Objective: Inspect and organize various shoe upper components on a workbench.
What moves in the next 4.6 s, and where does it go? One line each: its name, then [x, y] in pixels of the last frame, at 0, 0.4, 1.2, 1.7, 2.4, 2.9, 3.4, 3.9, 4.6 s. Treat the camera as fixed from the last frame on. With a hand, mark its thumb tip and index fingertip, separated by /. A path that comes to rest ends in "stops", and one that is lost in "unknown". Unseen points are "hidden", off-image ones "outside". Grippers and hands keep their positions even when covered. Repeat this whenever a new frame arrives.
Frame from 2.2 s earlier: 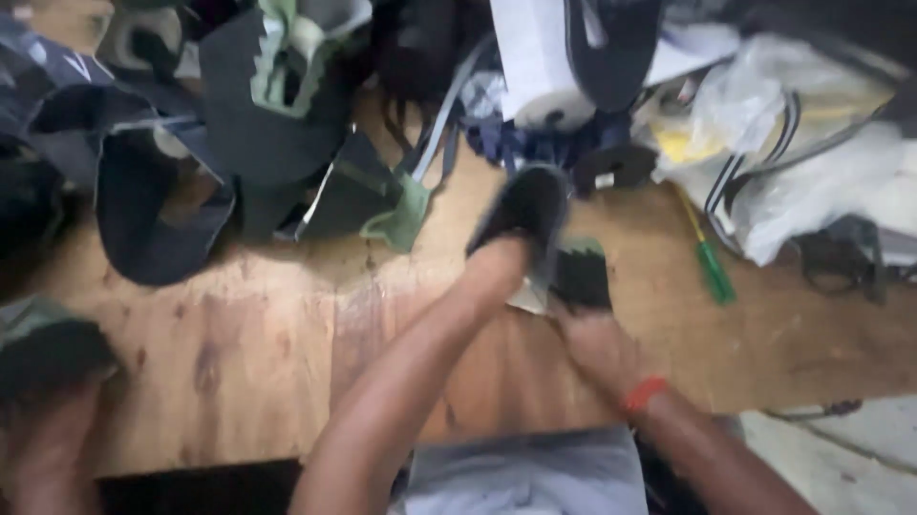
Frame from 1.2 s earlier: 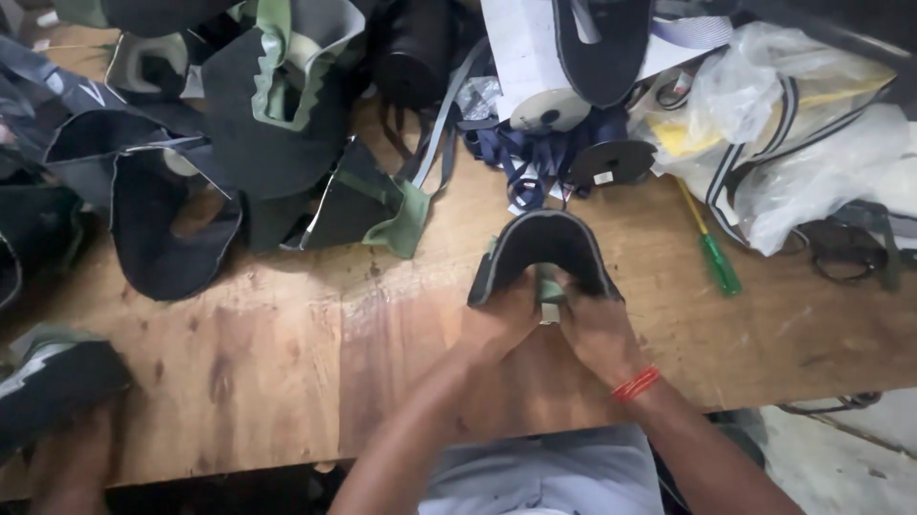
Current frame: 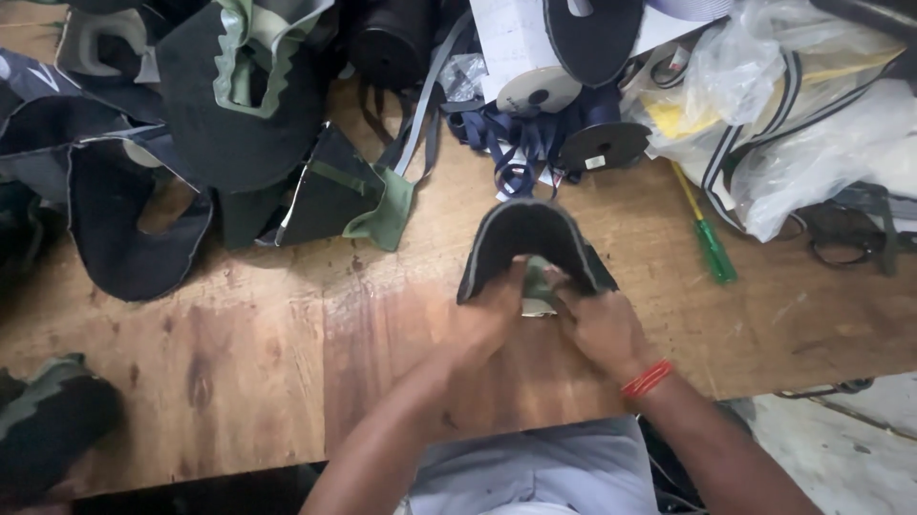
black shoe upper with green trim: [532, 252] [548, 268] [552, 268] [572, 255] [492, 261] [499, 266] [506, 272] [512, 258] [514, 278]
left hand: [523, 265]/[526, 257] [516, 307]/[532, 280] [529, 333]/[529, 311] [543, 322]/[552, 297] [504, 249]/[504, 227] [508, 276]/[518, 254] [510, 286]/[518, 247] [543, 278]/[548, 244] [524, 266]/[521, 247]
right hand: [557, 302]/[546, 273] [560, 310]/[551, 275] [551, 315]/[536, 287] [597, 275]/[593, 273] [533, 304]/[526, 256] [538, 285]/[534, 266] [566, 288]/[558, 280] [569, 278]/[559, 262] [566, 309]/[553, 290]

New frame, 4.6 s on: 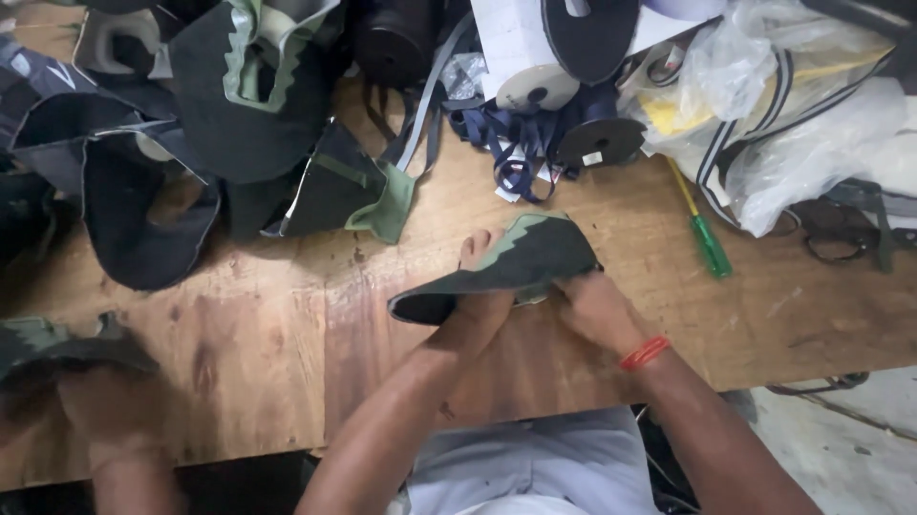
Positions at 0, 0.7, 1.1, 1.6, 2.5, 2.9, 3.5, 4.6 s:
black shoe upper with green trim: [509, 265] [489, 263] [495, 280] [522, 270] [528, 268] [538, 267] [531, 264] [629, 248]
left hand: [518, 253]/[516, 235] [484, 268]/[488, 246] [480, 265]/[482, 237] [509, 280]/[510, 245] [516, 292]/[527, 259] [535, 296]/[538, 273] [570, 326]/[568, 273] [562, 266]/[546, 263]
right hand: [558, 296]/[547, 278] [550, 299]/[542, 282] [549, 310]/[540, 298] [554, 319]/[556, 285] [575, 286]/[565, 283] [573, 276]/[553, 259] [600, 283]/[598, 258] [617, 276]/[596, 231]

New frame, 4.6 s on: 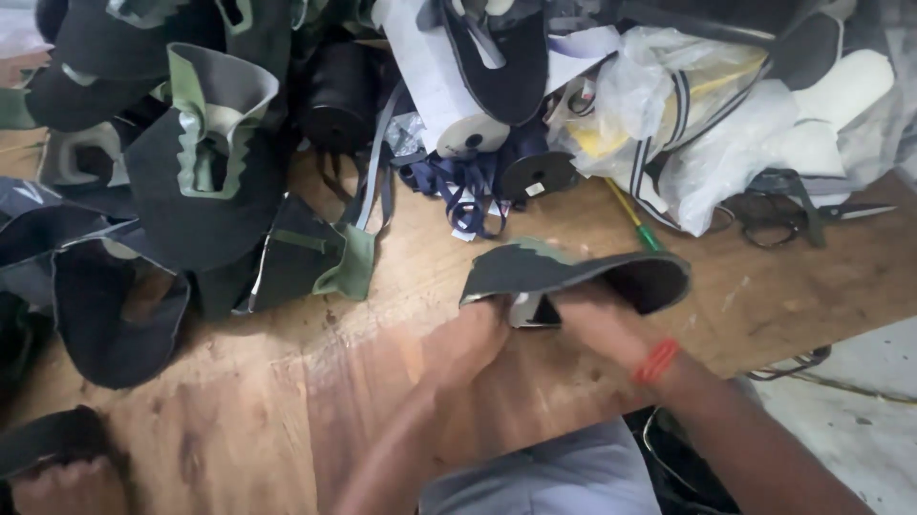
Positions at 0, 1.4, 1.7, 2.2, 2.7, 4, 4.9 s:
left hand: [508, 305]/[496, 304] [516, 311]/[517, 294] [514, 329]/[503, 334] [501, 342]/[488, 351] [522, 363]/[519, 313] [557, 422]/[520, 409] [355, 202]/[340, 185]
right hand: [560, 307]/[532, 268] [555, 287]/[551, 266] [557, 281]/[554, 265] [576, 318]/[569, 302] [547, 331]/[538, 321] [511, 352]/[496, 330] [523, 374]/[520, 353]

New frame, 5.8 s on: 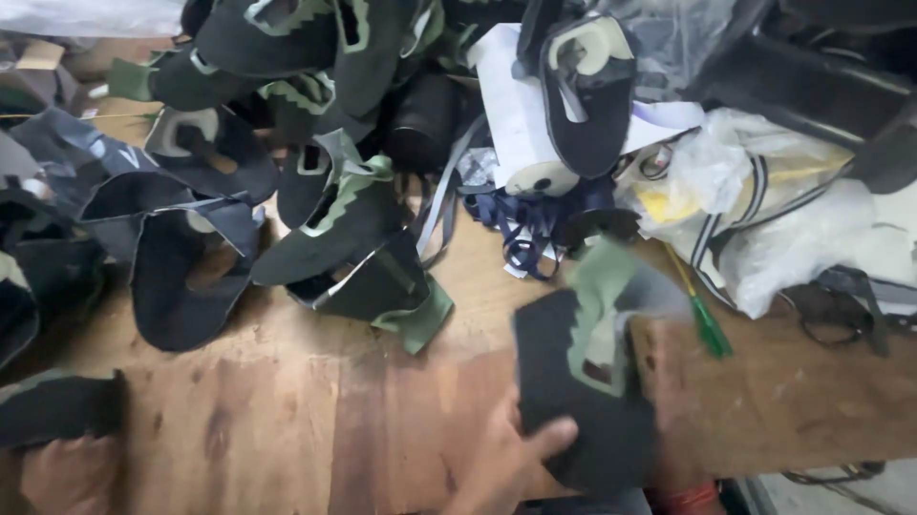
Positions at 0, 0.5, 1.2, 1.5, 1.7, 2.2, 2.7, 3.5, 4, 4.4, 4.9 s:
black shoe upper with green trim: [595, 372] [560, 415] [527, 319] [526, 321] [562, 322] [575, 319] [580, 324] [585, 298] [578, 332] [569, 338] [576, 330]
left hand: [564, 423]/[546, 370] [515, 306]/[456, 265] [526, 367]/[556, 333] [516, 365]/[541, 332] [518, 351]/[541, 321] [546, 342]/[554, 338] [577, 371]/[574, 348] [577, 372]/[567, 336] [575, 362]/[571, 341] [574, 368]/[573, 341] [531, 322]/[538, 305]
right hand: [623, 390]/[649, 328] [637, 413]/[601, 374] [601, 363]/[615, 369] [533, 366]/[512, 331] [580, 360]/[576, 335] [576, 348]/[602, 329] [597, 347]/[606, 328] [571, 312]/[569, 303] [566, 347]/[553, 350] [562, 344]/[553, 318] [560, 365]/[553, 336]

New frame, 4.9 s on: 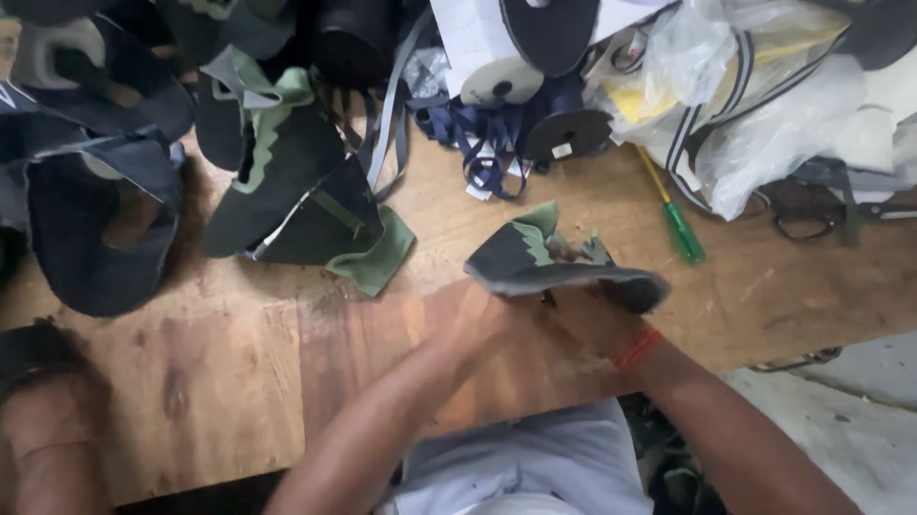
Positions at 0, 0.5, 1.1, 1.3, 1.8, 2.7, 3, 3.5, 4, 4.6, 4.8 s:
black shoe upper with green trim: [559, 263] [518, 228] [516, 258] [524, 265] [526, 268] [543, 271] [543, 252] [559, 259] [557, 287] [559, 265] [564, 263]
left hand: [511, 258]/[517, 238] [492, 263]/[506, 239] [496, 332]/[510, 291] [511, 281]/[503, 278] [519, 277]/[510, 246] [537, 280]/[546, 280] [525, 278]/[527, 263] [515, 294]/[525, 266] [520, 251]/[565, 248] [525, 336]/[526, 329] [526, 330]/[531, 316]
right hand: [543, 302]/[535, 271] [562, 314]/[540, 289] [542, 304]/[521, 271] [546, 308]/[526, 270] [552, 311]/[538, 278] [566, 312]/[569, 305] [568, 301]/[557, 276] [581, 300]/[560, 264] [577, 322]/[552, 268] [555, 313]/[551, 285] [561, 308]/[555, 277]

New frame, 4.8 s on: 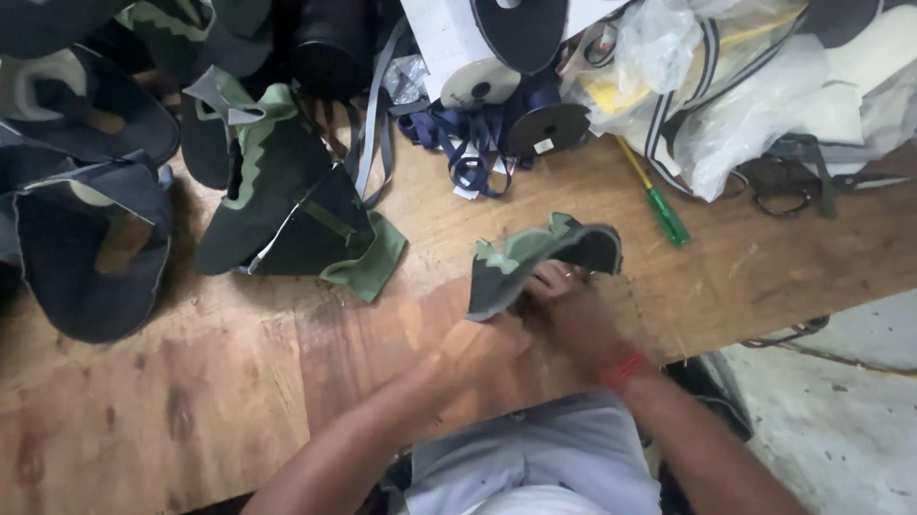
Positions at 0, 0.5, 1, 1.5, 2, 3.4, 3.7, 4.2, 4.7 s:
black shoe upper with green trim: [542, 260] [545, 261] [451, 279] [455, 306] [463, 288] [462, 287] [466, 295] [467, 282] [462, 268]
left hand: [510, 329]/[514, 315] [507, 311]/[511, 305] [472, 286]/[473, 273] [473, 291]/[476, 267] [476, 301]/[484, 269] [467, 301]/[471, 278] [463, 316]/[464, 282] [462, 299]/[465, 275] [459, 319]/[471, 282]
right hand: [541, 304]/[533, 274] [513, 292]/[496, 261] [494, 281]/[499, 271] [519, 303]/[506, 284] [519, 300]/[512, 280] [517, 313]/[503, 297] [502, 340]/[500, 306] [502, 354]/[495, 293] [515, 313]/[503, 286]

